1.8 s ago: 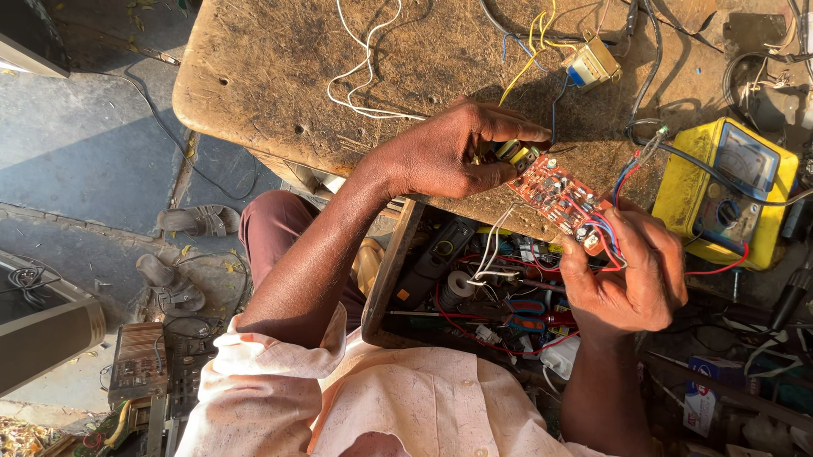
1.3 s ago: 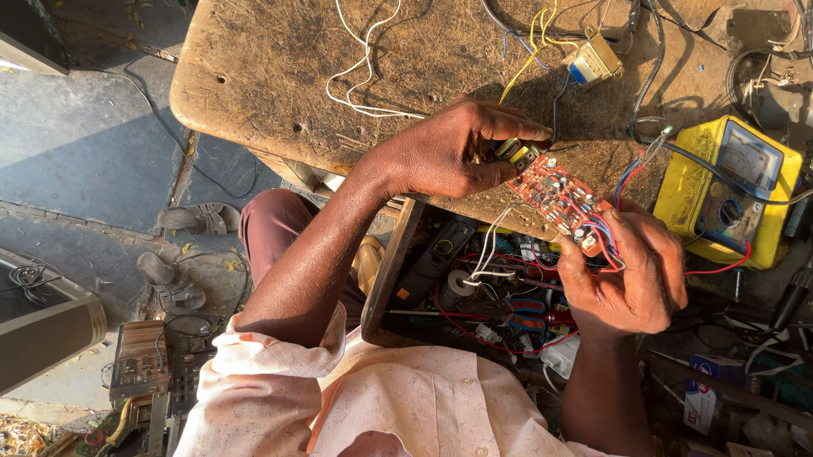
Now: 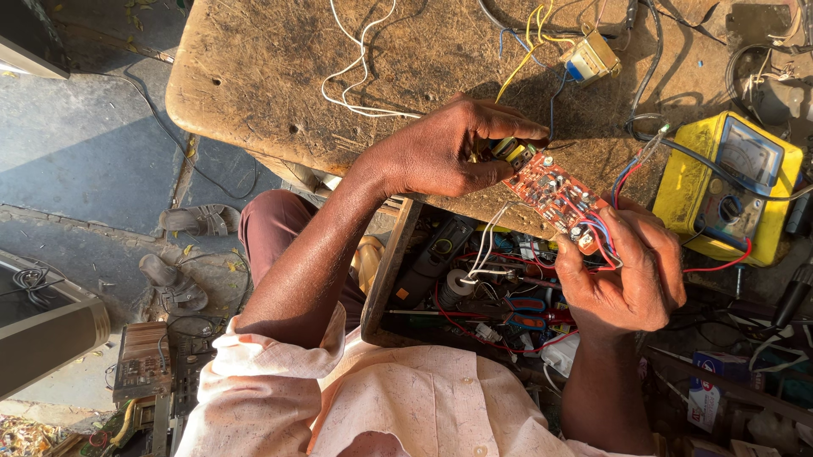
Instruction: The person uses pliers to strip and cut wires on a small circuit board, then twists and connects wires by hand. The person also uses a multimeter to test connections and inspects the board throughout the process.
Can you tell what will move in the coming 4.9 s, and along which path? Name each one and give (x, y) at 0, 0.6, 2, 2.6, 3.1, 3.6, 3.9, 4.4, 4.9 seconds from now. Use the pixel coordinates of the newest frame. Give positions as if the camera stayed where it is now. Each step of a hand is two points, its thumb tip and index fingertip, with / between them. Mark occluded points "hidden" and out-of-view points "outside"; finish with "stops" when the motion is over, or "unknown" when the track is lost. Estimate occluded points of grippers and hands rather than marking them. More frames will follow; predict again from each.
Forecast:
small circuit board with attached wires: (551, 192) (551, 192) (545, 181) (544, 185) (549, 177) (537, 169) (544, 171) (547, 168) (553, 169)
left hand: (509, 175)/(546, 138) (507, 174)/(546, 137) (482, 172)/(525, 140) (483, 178)/(520, 142) (501, 181)/(524, 144) (501, 183)/(515, 147) (505, 183)/(517, 154) (506, 180)/(524, 149) (498, 176)/(526, 151)
right hand: (565, 228)/(608, 208) (565, 230)/(608, 207) (568, 211)/(595, 187) (566, 220)/(597, 196) (578, 214)/(594, 178) (519, 179)/(552, 147) (523, 179)/(547, 148) (537, 178)/(553, 143) (538, 184)/(561, 141)

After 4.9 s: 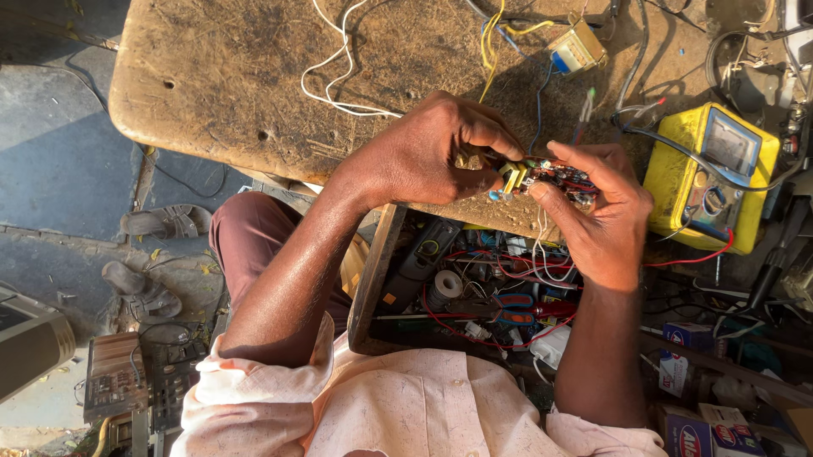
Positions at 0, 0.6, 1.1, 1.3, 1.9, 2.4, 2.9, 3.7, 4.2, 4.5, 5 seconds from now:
small circuit board with attached wires: (549, 176) (562, 160) (559, 154) (559, 153) (560, 154) (550, 164) stops
left hand: (493, 185)/(521, 159) (495, 200)/(509, 165) (495, 197)/(504, 161) (496, 196)/(503, 161) (496, 196)/(504, 160) (493, 195)/(499, 160) (494, 196)/(501, 163) (492, 191)/(508, 154) stops
right hand: (532, 189)/(555, 146) (541, 184)/(563, 145) (540, 180)/(561, 137) (539, 178)/(560, 135) (540, 178)/(556, 136) (522, 172)/(547, 145) (531, 169)/(547, 148) (531, 200)/(556, 147) (529, 198)/(532, 163) (526, 200)/(536, 157) (538, 192)/(545, 155)

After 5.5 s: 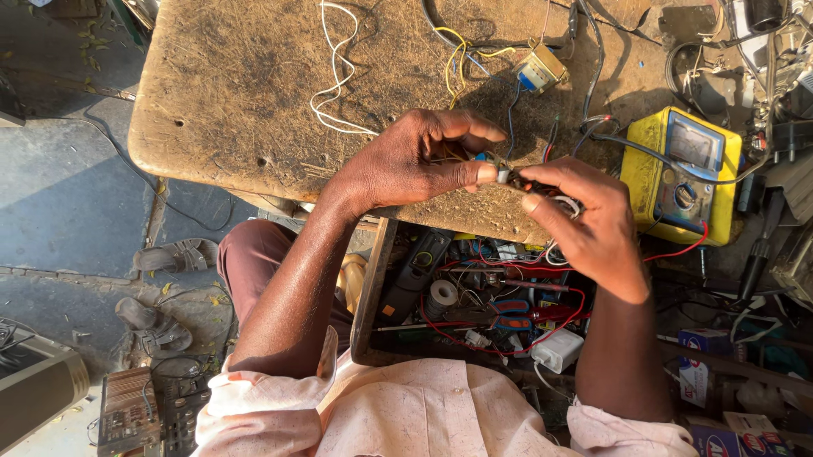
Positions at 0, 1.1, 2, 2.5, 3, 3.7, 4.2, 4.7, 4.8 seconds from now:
small circuit board with attached wires: (528, 184) (515, 179) (514, 180) (512, 177) (511, 178) (510, 179) (523, 180) (539, 181) (535, 182)
left hand: (486, 177)/(499, 146) (496, 144)/(476, 174) (496, 143)/(478, 175) (496, 140)/(478, 173) (495, 141)/(477, 172) (493, 144)/(476, 172) (502, 145)/(478, 175) (503, 180)/(509, 159) (495, 193)/(505, 163)
right hand: (527, 199)/(526, 173) (536, 188)/(521, 163) (535, 186)/(519, 162) (534, 185)/(520, 158) (535, 186)/(534, 149) (534, 185)/(533, 147) (540, 211)/(554, 153) (551, 191)/(580, 156) (549, 190)/(574, 163)

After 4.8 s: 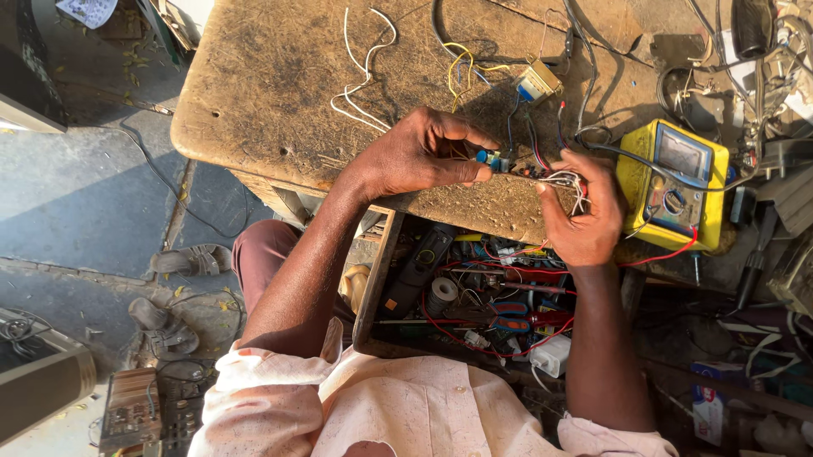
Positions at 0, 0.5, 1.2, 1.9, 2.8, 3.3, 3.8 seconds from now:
small circuit board with attached wires: (528, 171) (504, 190) (492, 181) (495, 171) (488, 178) (495, 178) (512, 178)
left hand: (488, 176)/(499, 151) (449, 197)/(479, 161) (430, 187)/(458, 152) (433, 176)/(460, 143) (425, 174)/(454, 149) (467, 160)/(477, 148) (501, 180)/(506, 171)
right hand: (544, 183)/(565, 154) (516, 206)/(537, 181) (500, 203)/(525, 168) (527, 203)/(554, 157) (507, 208)/(522, 166) (516, 203)/(541, 170) (511, 195)/(583, 150)

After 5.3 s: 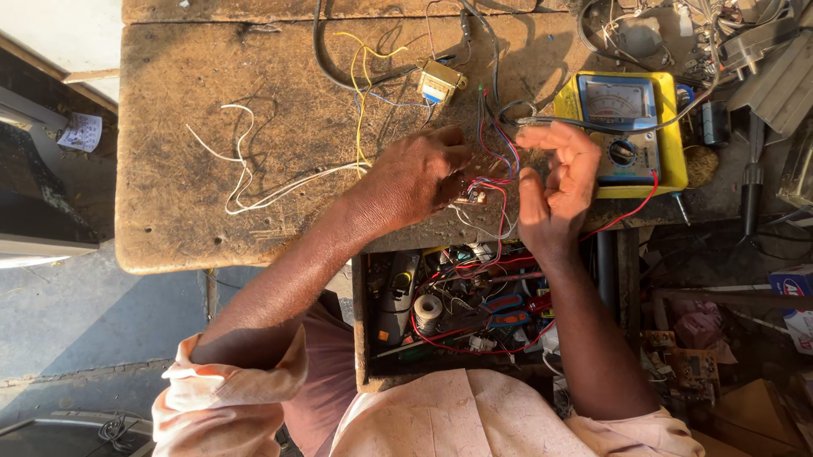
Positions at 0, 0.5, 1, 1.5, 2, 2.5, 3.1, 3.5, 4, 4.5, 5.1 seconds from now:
small circuit board with attached wires: (467, 188) (457, 168) (450, 166) (445, 164) (438, 164) (453, 168) (447, 164) (450, 148) (470, 113) (470, 117) (479, 129)
left hand: (464, 183)/(473, 169) (453, 168)/(449, 148) (440, 163)/(436, 142) (437, 166)/(436, 152) (466, 188)/(478, 161) (464, 148)/(460, 146) (462, 140)/(465, 129) (444, 145)/(452, 139) (434, 158)/(444, 155) (461, 163)/(473, 138) (464, 158)/(474, 141)
right hand: (530, 173)/(550, 127) (527, 143)/(522, 114) (504, 144)/(502, 129) (496, 136)/(491, 116) (508, 124)/(505, 96) (531, 106)/(526, 84) (494, 152)/(516, 136) (493, 158)/(498, 147) (496, 144)/(509, 144) (495, 169)/(507, 162) (435, 199)/(445, 183)

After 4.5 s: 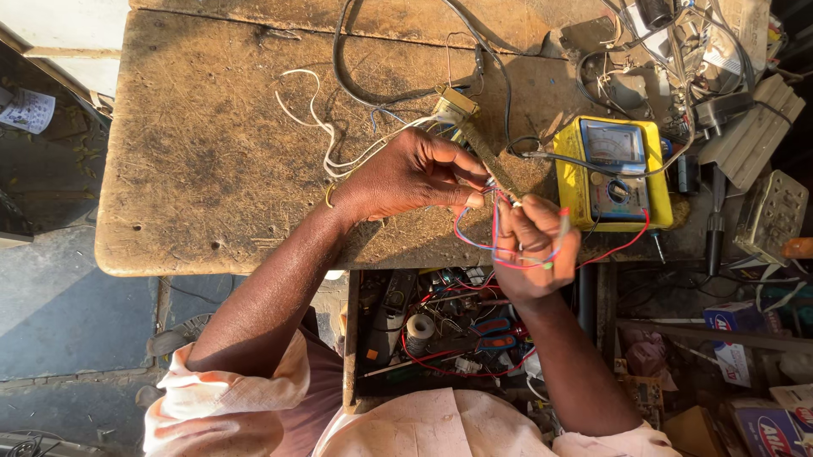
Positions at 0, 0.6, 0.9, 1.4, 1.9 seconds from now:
small circuit board with attached wires: (485, 157) (493, 170) stops
right hand: (502, 208)/(517, 204) (443, 232)/(457, 219) (443, 257)/(474, 217) (477, 214)/(496, 178) (471, 206)/(493, 176)

